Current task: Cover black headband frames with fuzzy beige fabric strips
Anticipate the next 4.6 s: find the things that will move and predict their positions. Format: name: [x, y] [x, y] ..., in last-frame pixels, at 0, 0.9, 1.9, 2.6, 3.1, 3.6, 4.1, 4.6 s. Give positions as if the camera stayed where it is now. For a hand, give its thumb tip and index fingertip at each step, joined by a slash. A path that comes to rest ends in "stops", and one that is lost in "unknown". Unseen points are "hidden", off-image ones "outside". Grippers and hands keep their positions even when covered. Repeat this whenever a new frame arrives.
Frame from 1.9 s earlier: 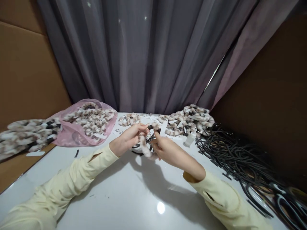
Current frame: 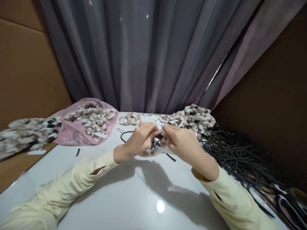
fuzzy beige fabric loop: [156, 146] [155, 142] [158, 135] [150, 137] [148, 147] [148, 148] [152, 146] [159, 146]
left hand: [156, 131]/[155, 137] [157, 130]/[153, 133] [156, 129]/[151, 130] [149, 128]/[151, 134] [151, 128]/[153, 131] [152, 128]/[153, 131] [152, 130]/[154, 133] [147, 140]/[159, 138]
right hand: [170, 136]/[167, 139] [167, 128]/[162, 126] [154, 131]/[155, 138] [150, 134]/[153, 145] [154, 130]/[155, 132] [156, 129]/[159, 135] [155, 130]/[161, 133] [158, 139]/[160, 140]

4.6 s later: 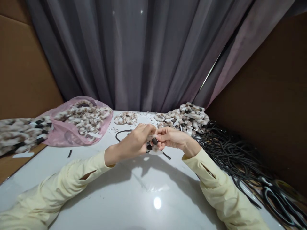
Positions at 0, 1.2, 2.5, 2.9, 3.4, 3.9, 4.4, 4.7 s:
fuzzy beige fabric loop: [154, 144] [150, 147] [145, 148] [145, 154] [143, 154] [134, 162] [135, 165] [138, 159]
left hand: [142, 139]/[154, 137] [149, 149]/[144, 158] [154, 150]/[155, 157] [153, 149]/[150, 161] [151, 145]/[146, 157] [152, 155]/[148, 168] [150, 158]/[144, 166] [149, 149]/[148, 155]
right hand: [153, 138]/[155, 138] [150, 146]/[150, 145] [154, 154]/[151, 142] [154, 156]/[149, 147] [153, 153]/[155, 144] [147, 161]/[147, 157] [148, 163]/[147, 157] [150, 153]/[152, 157]

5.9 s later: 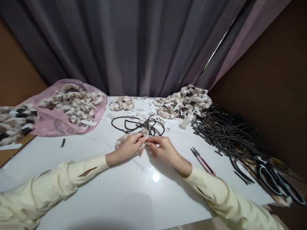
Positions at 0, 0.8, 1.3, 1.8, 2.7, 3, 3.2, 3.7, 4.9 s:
small translucent glue bottle: [186, 121] [188, 122] [178, 128] [169, 134] stops
left hand: [149, 137]/[144, 144] [149, 134]/[148, 139] stops
right hand: [149, 143]/[145, 148] [182, 124]/[184, 124] [175, 126]/[173, 125] [164, 130]/[168, 135] stops

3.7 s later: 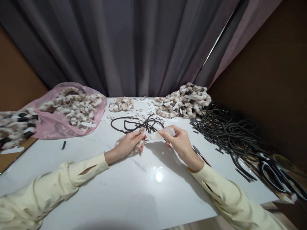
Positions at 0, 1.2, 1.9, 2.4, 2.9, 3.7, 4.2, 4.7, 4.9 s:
fuzzy beige fabric loop: [136, 147] [136, 147] [136, 147] [136, 148] [136, 148] [136, 145] [135, 145] [133, 138] [134, 143]
small translucent glue bottle: [164, 134] [164, 134] [163, 134] [163, 134] [164, 134] [196, 112] [189, 120] stops
left hand: [148, 134]/[145, 141] [147, 133]/[146, 140] [148, 133]/[146, 140] [148, 133]/[145, 140] [148, 133]/[146, 139] [146, 132]/[147, 138] [145, 131]/[147, 136] [143, 125]/[145, 129] [144, 125]/[145, 132]
right hand: [159, 130]/[164, 135] [160, 129]/[165, 134] [160, 130]/[163, 134] [160, 129]/[163, 133] [160, 129]/[164, 133] [193, 112]/[191, 113] [181, 123]/[185, 120] [195, 146]/[205, 153] [198, 157]/[198, 161]

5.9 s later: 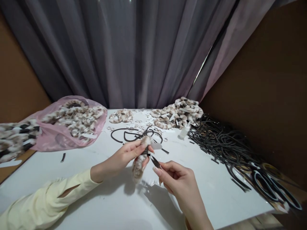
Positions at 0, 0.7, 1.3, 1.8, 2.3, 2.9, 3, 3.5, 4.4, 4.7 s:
red-handled thread snips: [157, 164] [156, 162] [151, 162] [150, 162] [149, 163] [145, 161] stops
left hand: [147, 144]/[152, 152] [150, 146]/[154, 156] [151, 145]/[154, 152] [152, 147]/[154, 153] [152, 147]/[153, 155] [150, 149]/[146, 163] [148, 148]/[143, 162] [148, 145]/[145, 159] [150, 148]/[150, 162] [149, 146]/[148, 161]
right hand: [153, 170]/[155, 173] [157, 167]/[156, 170] [158, 169]/[156, 168] [158, 168]/[156, 171] [155, 169]/[154, 173] [154, 168]/[154, 175] [153, 167]/[152, 172] [152, 166]/[150, 169] [155, 167]/[154, 165] [154, 167]/[154, 165]

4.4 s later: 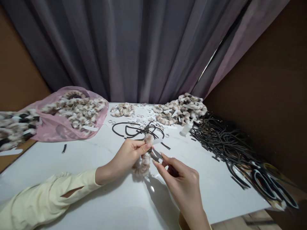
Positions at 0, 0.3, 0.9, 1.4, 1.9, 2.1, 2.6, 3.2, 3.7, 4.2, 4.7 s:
fuzzy beige fabric loop: [143, 161] [143, 161] [142, 161] [142, 160] [141, 163] [142, 165] [145, 155] [145, 152] [140, 160] [143, 166] [142, 169]
red-handled thread snips: [158, 158] [157, 157] [159, 158] [154, 156] [156, 155] [157, 155] [157, 155] [159, 154] [185, 158] [189, 165] [188, 164]
left hand: [155, 143]/[153, 157] [154, 141]/[152, 156] [154, 142]/[152, 155] [151, 142]/[151, 154] [153, 140]/[151, 154] [153, 141]/[152, 155] [150, 143]/[145, 158] [154, 145]/[151, 153] [149, 138]/[150, 145] [153, 147]/[152, 156] [155, 146]/[159, 158]
right hand: [159, 162]/[158, 160] [158, 162]/[157, 160] [160, 163]/[159, 161] [155, 159]/[154, 160] [156, 158]/[155, 158] [158, 160]/[158, 161] [157, 158]/[158, 166] [157, 157]/[161, 169] [182, 157]/[184, 165] [187, 164]/[185, 160] [186, 164]/[184, 158]

